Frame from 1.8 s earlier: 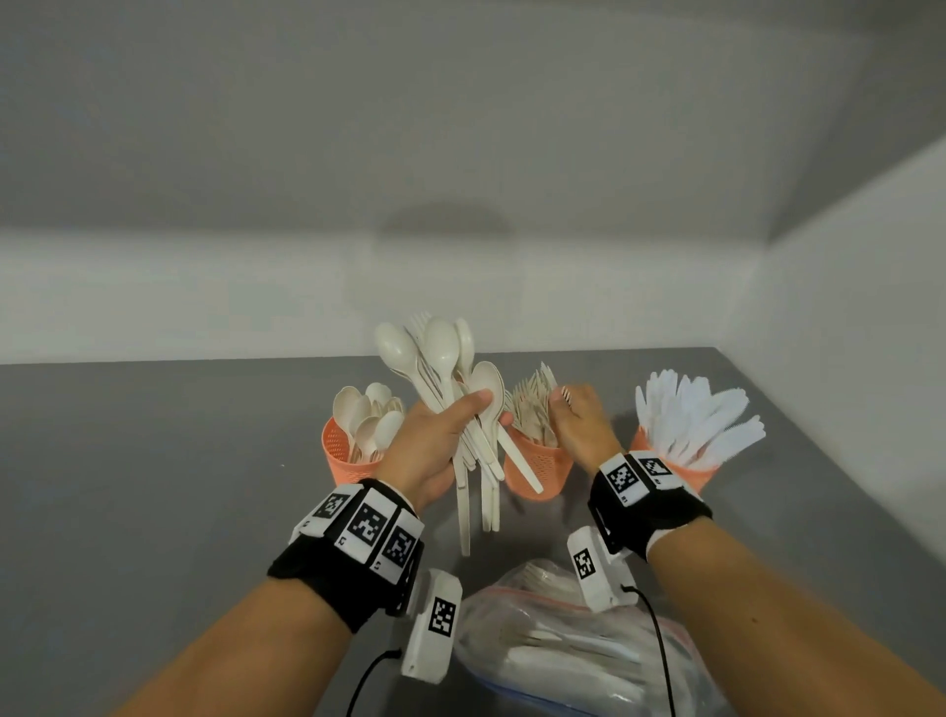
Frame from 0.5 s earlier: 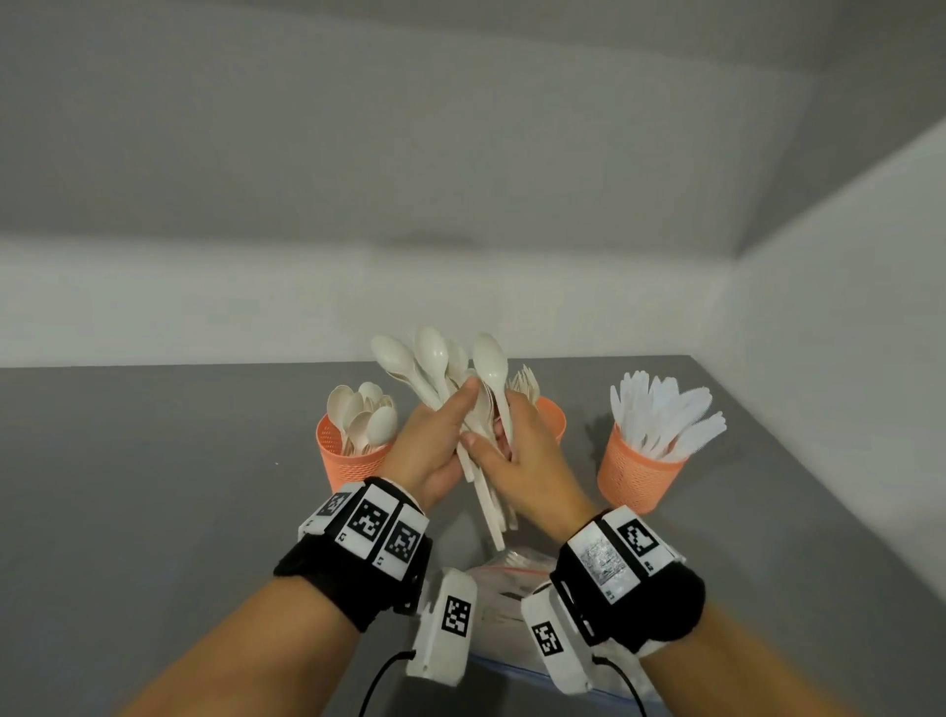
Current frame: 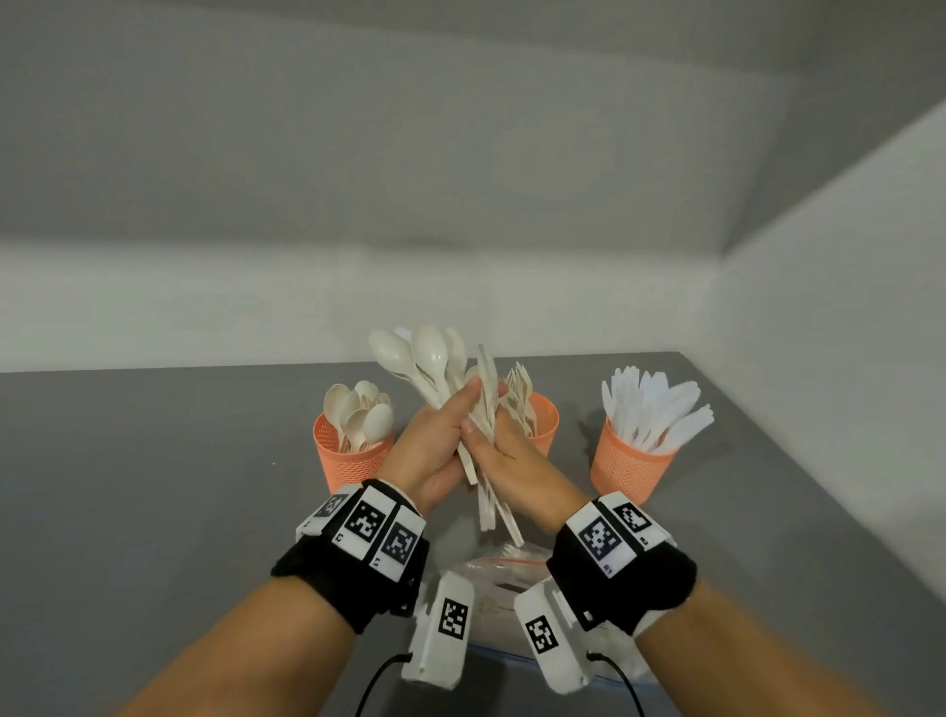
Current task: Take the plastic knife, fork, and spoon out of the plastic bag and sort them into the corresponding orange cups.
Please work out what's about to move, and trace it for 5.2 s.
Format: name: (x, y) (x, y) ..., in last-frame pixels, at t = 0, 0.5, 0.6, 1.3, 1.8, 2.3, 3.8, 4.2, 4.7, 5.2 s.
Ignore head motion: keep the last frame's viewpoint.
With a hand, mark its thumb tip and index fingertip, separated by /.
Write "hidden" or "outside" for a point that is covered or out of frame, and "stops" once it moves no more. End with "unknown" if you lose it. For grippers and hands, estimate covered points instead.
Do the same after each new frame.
bunch of plastic cutlery, mostly spoons: (461, 411) (470, 411) (465, 410) (483, 411) (481, 410) (492, 411) (483, 411) (436, 416) (419, 409) (443, 383)
white plastic knife: hidden hidden (443, 335) (508, 360) (654, 346) (643, 392) hidden hidden hidden hidden
cream plastic fork: hidden hidden hidden hidden (468, 337) (489, 338) (502, 369) (590, 323) (542, 393) (547, 392)
left hand: (480, 377)/(506, 381) (517, 426)/(525, 417) (510, 423)/(518, 418) (525, 445)/(536, 420) (521, 402)/(528, 393) (540, 420)/(536, 425) (517, 441)/(537, 412) (476, 411)/(481, 392) (456, 412)/(469, 393) (477, 368)/(464, 372)
right hand: (456, 411)/(458, 386) (459, 481)/(451, 436) (450, 482)/(453, 450) (494, 376)/(505, 393) (654, 346)/(647, 354) (639, 386)/(632, 362) (491, 386)/(492, 399) (588, 329)/(576, 315) (533, 383)/(535, 373) (441, 463)/(442, 377)

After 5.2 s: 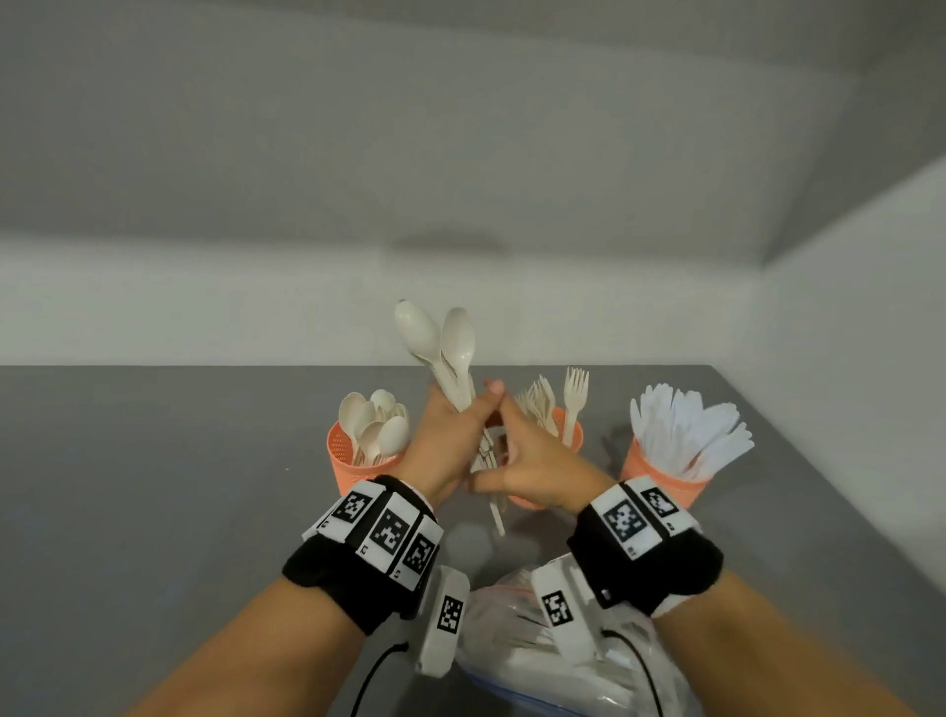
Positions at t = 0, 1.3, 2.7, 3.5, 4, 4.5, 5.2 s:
clear zip plastic bag: (562, 659) (562, 659) (562, 659) (562, 659) (562, 659) (562, 610) (555, 607)
bunch of plastic cutlery, mostly spoons: (464, 396) (463, 435) (441, 379) (415, 442) hidden hidden hidden
left hand: (500, 382)/(486, 385) (452, 383)/(455, 381) (429, 473)/(367, 392) (453, 475)/(389, 378) (501, 497)/(489, 487) (516, 595)/(534, 523) (501, 584)/(508, 524)
right hand: (460, 481)/(463, 390) (448, 489)/(446, 469) (403, 373)/(413, 394) (432, 396)/(412, 391) (501, 423)/(496, 432) (551, 683)/(545, 576) (569, 605)/(575, 600)

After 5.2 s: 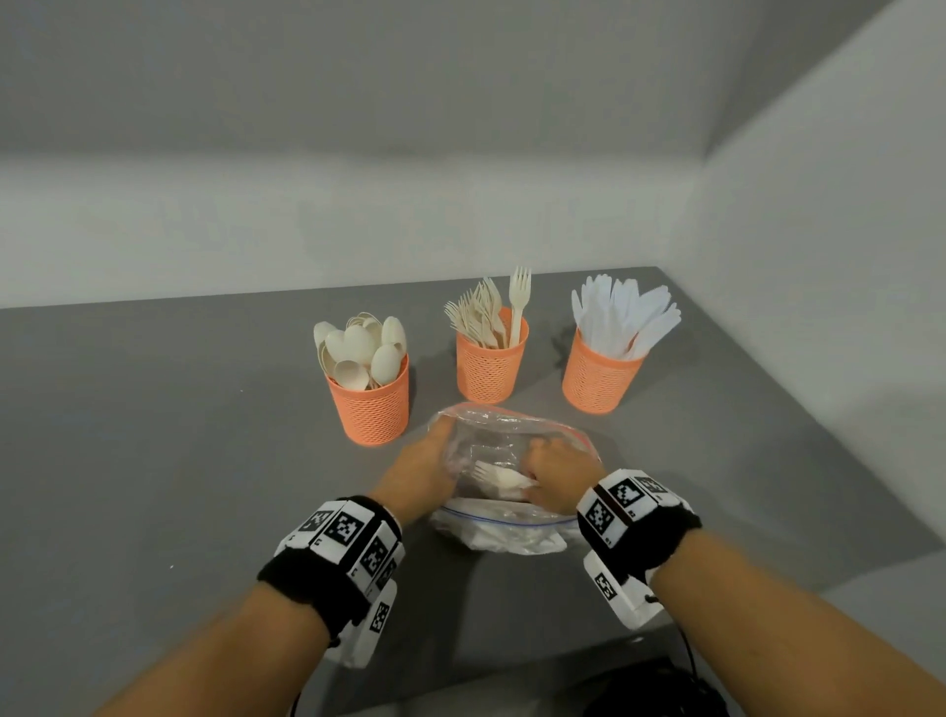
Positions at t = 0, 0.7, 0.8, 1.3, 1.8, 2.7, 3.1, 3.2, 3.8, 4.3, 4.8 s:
clear zip plastic bag: (510, 480) (511, 485) (509, 487) (491, 487) (486, 478) (511, 457) (535, 435) (531, 434) (547, 470) stops
bunch of mixed plastic cutlery: (506, 478) (505, 488) (507, 488) (502, 505) (517, 468) (550, 434) (595, 387) (606, 380) (571, 360) (511, 383) (490, 377)
left hand: (459, 466)/(463, 415) (451, 492)/(466, 419) (454, 493)/(463, 419) (467, 491)/(452, 417) (439, 460)/(450, 407) (460, 423)/(481, 411) (480, 435)/(476, 452) (455, 437)/(462, 453) (580, 428)/(552, 347) (548, 402)/(556, 405) (528, 385)/(535, 374)
right hand: (523, 478)/(529, 475) (534, 501)/(538, 500) (528, 505)/(526, 496) (508, 548)/(495, 485) (520, 512)/(506, 461) (532, 484)/(518, 440) (551, 405)/(560, 383) (568, 383)/(571, 374) (547, 342)/(541, 356) (535, 354)/(545, 382) (583, 310)/(570, 320)

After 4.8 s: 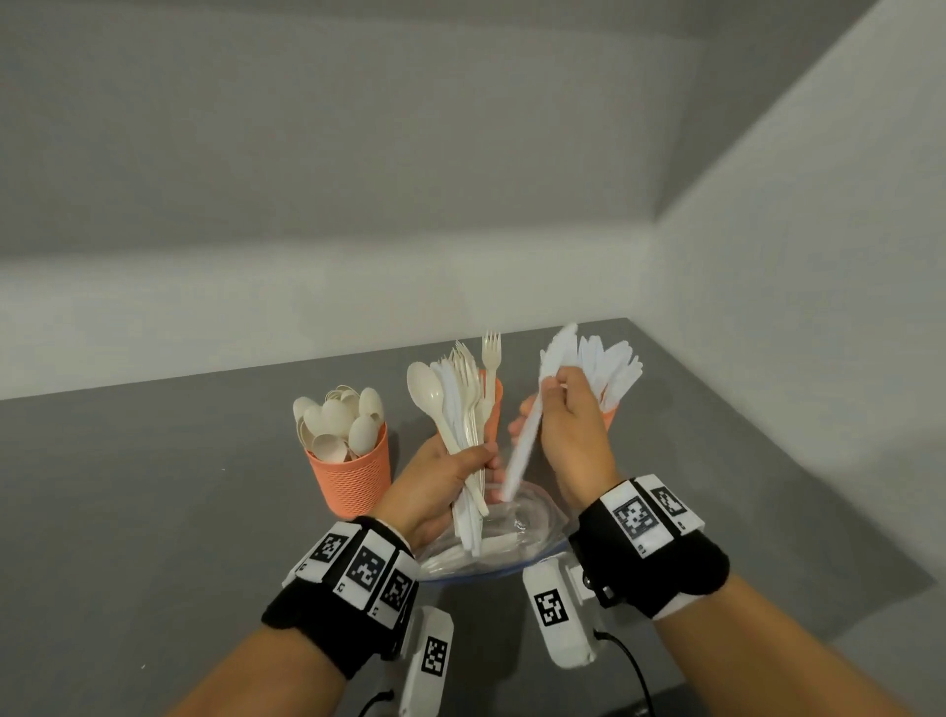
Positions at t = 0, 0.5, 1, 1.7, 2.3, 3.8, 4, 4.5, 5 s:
bunch of mixed plastic cutlery: (463, 441) (468, 436) (457, 428) (466, 420) (457, 389) (460, 388) (452, 393) (408, 410) (329, 388)
bunch of white plastic knives: (538, 409) (488, 410) (482, 415) (482, 417) (585, 361) hidden hidden hidden hidden
bunch of cream plastic forks: hidden hidden hidden hidden hidden (481, 343) (481, 363) (486, 388) (507, 314)
left hand: (499, 447)/(506, 434) (489, 476)/(516, 424) (476, 469)/(508, 418) (477, 411)/(483, 379) (488, 378)/(501, 389) (497, 415)/(490, 369) (488, 414)/(488, 373) (438, 398)/(445, 374) (347, 355)/(362, 367)
right hand: (543, 372)/(531, 383) (460, 420)/(456, 413) (457, 435)/(459, 428) (469, 418)/(463, 398) (577, 353)/(569, 348) (448, 343)/(451, 346) (443, 358)/(447, 355) (471, 351)/(460, 358) (472, 296)/(489, 308)

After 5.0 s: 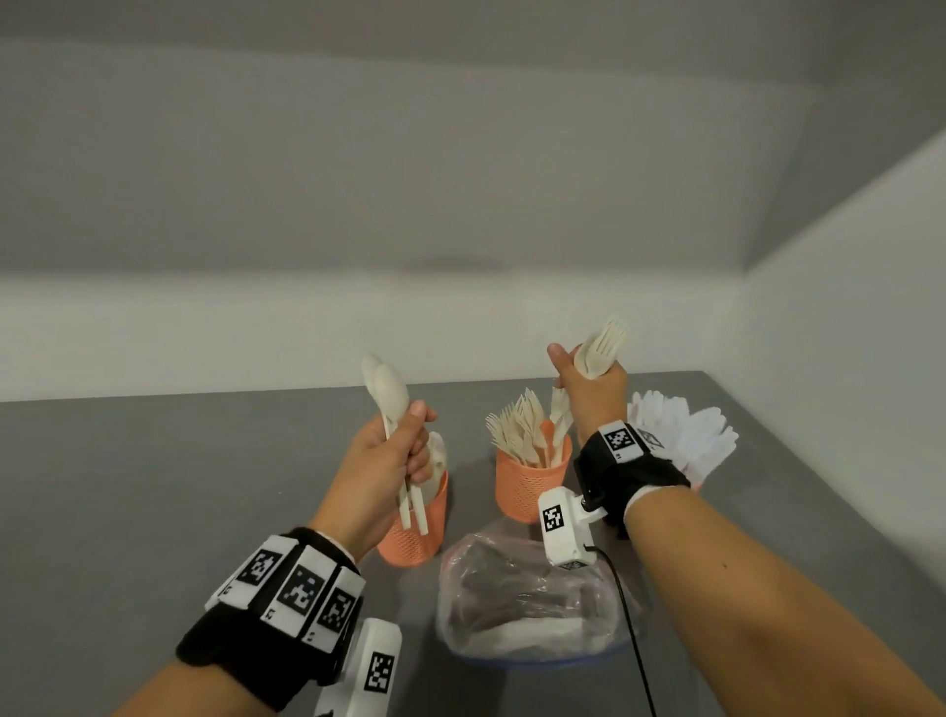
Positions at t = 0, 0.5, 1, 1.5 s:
bunch of mixed plastic cutlery: (398, 436) (418, 412) (465, 409) hidden
bunch of cream plastic forks: (588, 370) (536, 417) hidden hidden
left hand: (419, 403)/(433, 416) (443, 382)/(453, 403) (506, 436)/(507, 440) unknown
right hand: (551, 347)/(569, 361) (530, 373)/(518, 380) (457, 387)/(456, 350) unknown

